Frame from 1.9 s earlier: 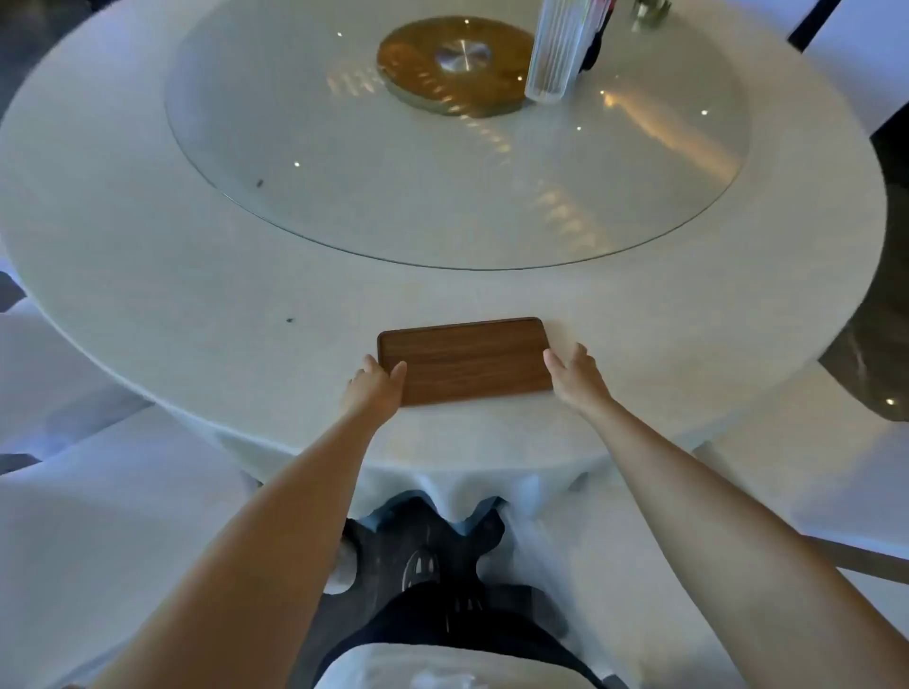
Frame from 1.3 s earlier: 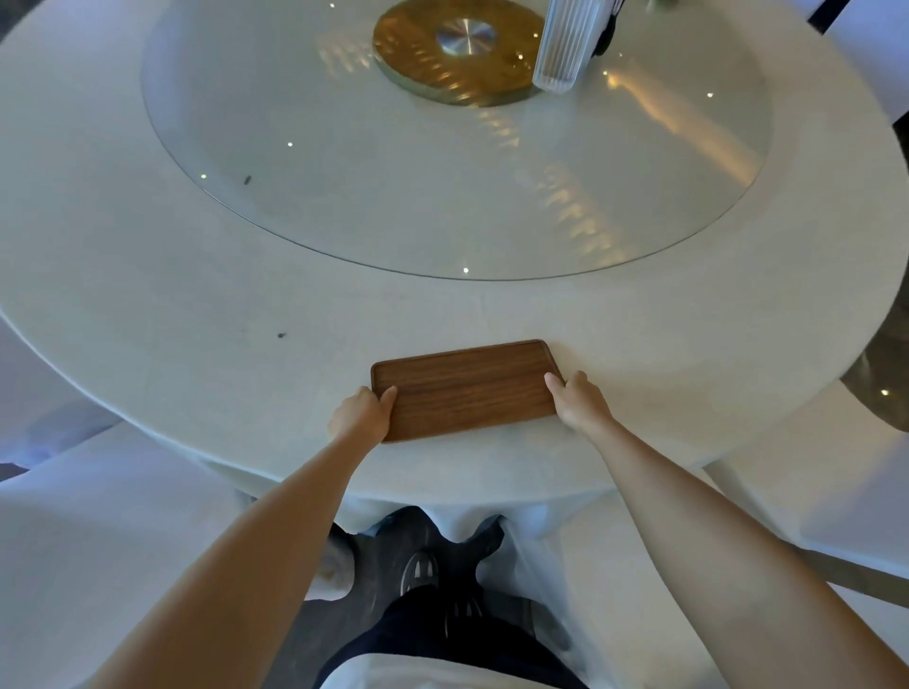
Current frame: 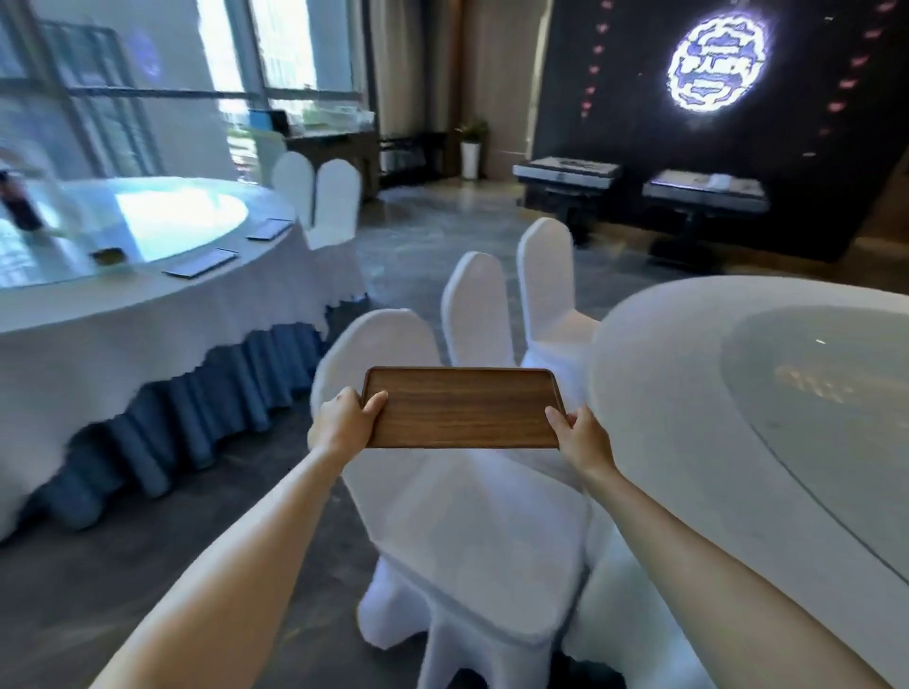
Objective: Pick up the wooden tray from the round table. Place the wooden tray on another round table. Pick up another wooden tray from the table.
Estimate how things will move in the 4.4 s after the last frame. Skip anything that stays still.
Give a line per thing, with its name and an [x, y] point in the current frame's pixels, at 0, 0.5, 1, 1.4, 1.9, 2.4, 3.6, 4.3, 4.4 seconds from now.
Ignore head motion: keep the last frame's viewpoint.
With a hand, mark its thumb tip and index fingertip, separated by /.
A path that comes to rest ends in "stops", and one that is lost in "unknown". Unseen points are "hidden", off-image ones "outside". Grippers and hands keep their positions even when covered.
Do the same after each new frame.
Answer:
brown wooden tray: [462, 408] [191, 344] [138, 303] [162, 263] [188, 244] [203, 248] [206, 257] stops
left hand: [379, 388]/[359, 416] [96, 341]/[76, 369] [65, 304]/[52, 326] [106, 262]/[99, 280] [150, 248]/[145, 263] [166, 257]/[168, 270] [172, 272]/[175, 282] [215, 234]/[211, 242] [231, 233]/[227, 241]
right hand: [548, 406]/[556, 422] [278, 329]/[288, 345] [207, 291]/[220, 302] [216, 256]/[227, 266] [228, 235]/[238, 244] [237, 237]/[242, 245] [231, 250]/[239, 254] [259, 220]/[265, 225] [267, 217]/[272, 222]

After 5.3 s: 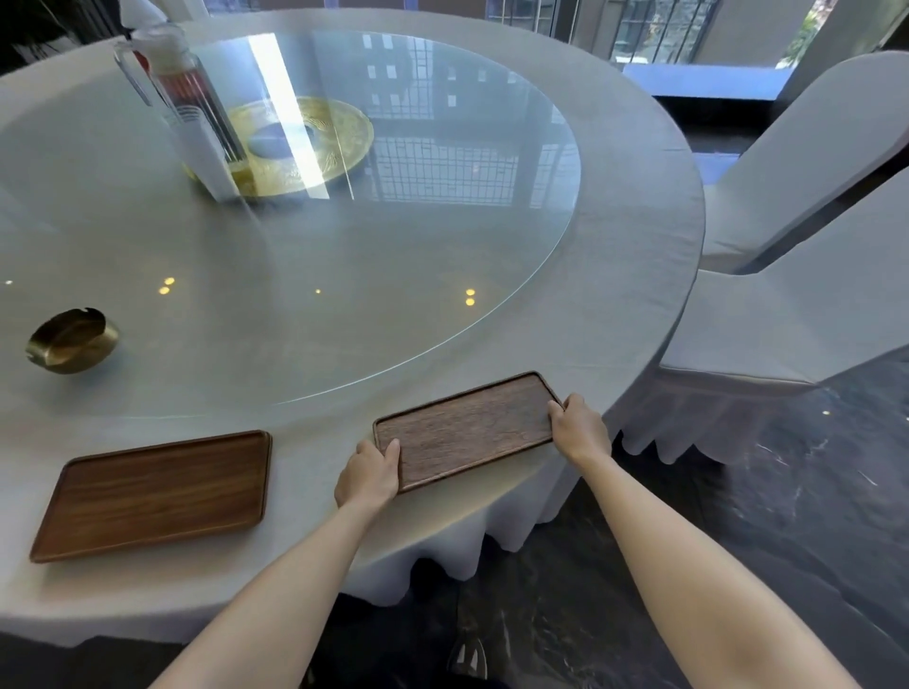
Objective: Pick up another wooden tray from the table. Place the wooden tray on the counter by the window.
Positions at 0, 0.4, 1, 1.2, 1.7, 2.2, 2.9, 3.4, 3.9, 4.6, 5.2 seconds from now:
dark wooden tray: [467, 430] [375, 405] [167, 465] [151, 483] [163, 488] [175, 486] [222, 474] [552, 452] outside outside outside
left hand: [389, 439]/[366, 454] [283, 412]/[269, 433] [39, 471]/[44, 498] [27, 485]/[28, 513] [58, 488]/[47, 509] [91, 482]/[76, 496] [156, 474]/[128, 478] [500, 429]/[468, 432] outside outside outside
right hand: [554, 400]/[562, 414] [475, 372]/[480, 395] [271, 435]/[279, 458] [256, 452]/[253, 479] [263, 464]/[259, 489] [254, 457]/[283, 469] [287, 479]/[320, 487] [652, 493]/[668, 514] outside outside outside

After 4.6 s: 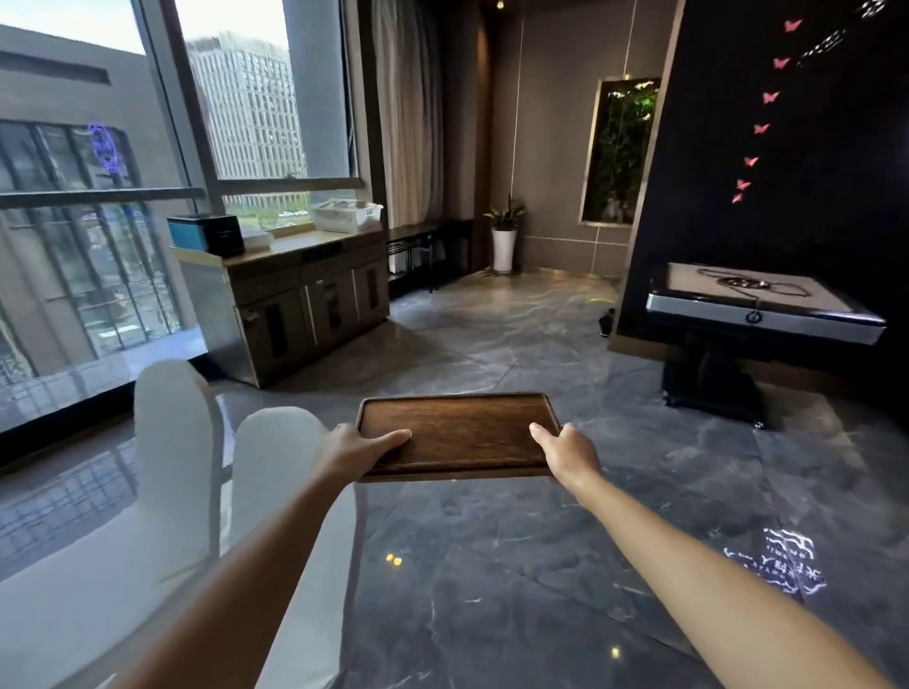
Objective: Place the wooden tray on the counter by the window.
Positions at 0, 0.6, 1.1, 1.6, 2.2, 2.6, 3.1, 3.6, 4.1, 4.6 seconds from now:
dark wooden tray: [456, 433] [479, 314] [446, 279] [422, 258] [386, 246] [358, 233] [331, 230] [305, 231] [290, 234] [284, 237]
left hand: [410, 427]/[375, 454] [454, 309]/[436, 325] [428, 276]/[416, 286] [410, 255]/[400, 263] [376, 243]/[368, 253] [350, 231]/[342, 240] [323, 228]/[317, 236] [298, 230]/[293, 236] [283, 234]/[277, 240] [278, 235]/[273, 243]
right hand: [535, 422]/[551, 442] [518, 307]/[526, 320] [472, 274]/[478, 283] [442, 255]/[446, 262] [401, 241]/[404, 247] [372, 228]/[376, 233] [342, 226]/[345, 231] [316, 228]/[319, 232] [301, 231]/[303, 234] [294, 233]/[297, 237]

